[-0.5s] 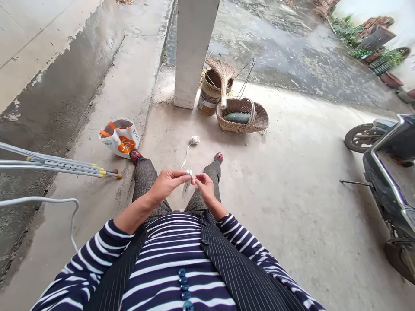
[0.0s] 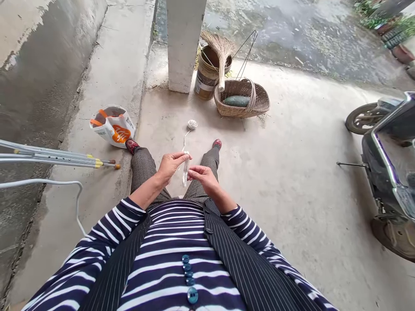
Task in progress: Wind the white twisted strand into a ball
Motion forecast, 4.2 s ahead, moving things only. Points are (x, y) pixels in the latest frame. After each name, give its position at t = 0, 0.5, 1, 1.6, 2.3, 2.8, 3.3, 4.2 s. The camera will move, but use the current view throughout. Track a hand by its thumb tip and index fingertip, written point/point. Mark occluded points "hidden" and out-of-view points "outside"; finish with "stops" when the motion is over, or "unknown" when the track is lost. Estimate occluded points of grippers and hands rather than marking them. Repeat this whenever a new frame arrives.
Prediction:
looped white twisted strand: (185, 168) (189, 171) (190, 168) (198, 165) (198, 162) (198, 159) (200, 157) (194, 162)
left hand: (191, 156)/(191, 158) (194, 159)/(193, 161) (188, 156)/(187, 163) (197, 169)/(195, 173) (194, 173)/(192, 180) (196, 167)/(192, 175) (195, 171)/(192, 177) (197, 152)/(193, 160)
right hand: (187, 171)/(185, 171) (187, 172)/(189, 172) (187, 172)/(186, 173) (195, 165)/(192, 157) (195, 164)/(193, 152) (192, 165)/(193, 145) (196, 165)/(196, 141) (197, 173)/(191, 172)

